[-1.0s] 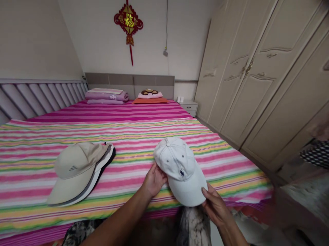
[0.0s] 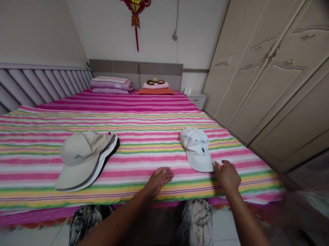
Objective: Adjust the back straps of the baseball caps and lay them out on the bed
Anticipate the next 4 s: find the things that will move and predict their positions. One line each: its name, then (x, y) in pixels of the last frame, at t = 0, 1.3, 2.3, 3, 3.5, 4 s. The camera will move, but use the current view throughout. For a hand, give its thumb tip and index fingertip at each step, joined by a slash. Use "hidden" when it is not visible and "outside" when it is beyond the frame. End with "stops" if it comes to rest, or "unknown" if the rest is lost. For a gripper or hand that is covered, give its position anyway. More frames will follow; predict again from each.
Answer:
beige baseball cap: (80, 157) (80, 157) (77, 157) (126, 157) (148, 181) (150, 199)
left hand: (166, 169)/(169, 169) (83, 191)/(85, 192) (60, 186)/(59, 186) (119, 198)/(121, 182) (123, 188)/(134, 189) (115, 180)/(127, 168)
right hand: (213, 162)/(214, 161) (167, 183)/(170, 172) (167, 182)/(170, 172) (151, 171)/(145, 165) (164, 165)/(158, 163) (174, 187)/(168, 178)

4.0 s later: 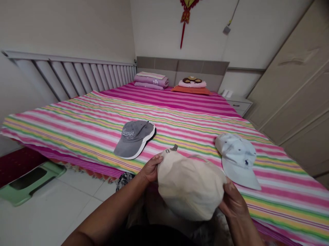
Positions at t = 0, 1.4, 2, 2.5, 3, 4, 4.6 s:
beige baseball cap: (191, 186) (188, 211) (189, 210) (189, 213) stops
left hand: (163, 159)/(171, 153) (189, 168)/(187, 170) (193, 171)/(192, 172) (195, 172)/(195, 174) (197, 172)/(196, 177) (200, 174)/(201, 175) (200, 183)/(197, 172)
right hand: (222, 184)/(212, 173) (235, 185)/(224, 180) (210, 182)/(203, 184) (207, 180)/(206, 189) (205, 179)/(207, 189) (204, 176)/(206, 183) (202, 172)/(205, 180)

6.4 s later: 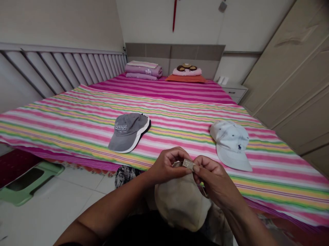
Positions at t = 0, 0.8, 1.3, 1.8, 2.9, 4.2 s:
left hand: (190, 172)/(191, 161) (188, 174)/(189, 164) (185, 176)/(188, 163) (181, 160)/(179, 162) (175, 167)/(171, 167) (180, 164)/(180, 166)
right hand: (193, 164)/(195, 170) (191, 167)/(194, 172) (191, 168)/(193, 172) (186, 166)/(192, 172) (182, 174)/(183, 173) (199, 166)/(201, 173)

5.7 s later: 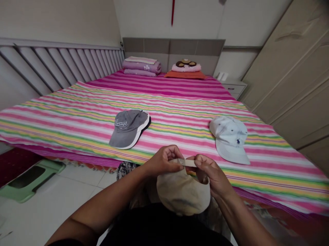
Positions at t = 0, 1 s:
right hand: (195, 161)/(201, 169) (187, 161)/(192, 168)

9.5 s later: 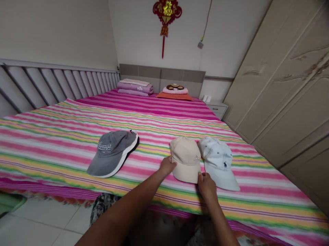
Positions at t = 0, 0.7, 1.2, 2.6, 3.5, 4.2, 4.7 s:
gray lettered baseball cap: (111, 152) (111, 152) (110, 152) (154, 187) (156, 197) (163, 212) (155, 234)
left hand: (176, 163)/(176, 158) (133, 178)/(132, 175) (97, 177)/(97, 179) (141, 211)/(149, 208) (136, 169)/(143, 164) (141, 184)/(149, 169) (149, 188)/(152, 183)
right hand: (200, 172)/(200, 175) (176, 192)/(179, 197) (176, 192)/(178, 196) (169, 176)/(163, 175) (175, 196)/(172, 187) (186, 202)/(183, 194) (196, 201)/(192, 206)

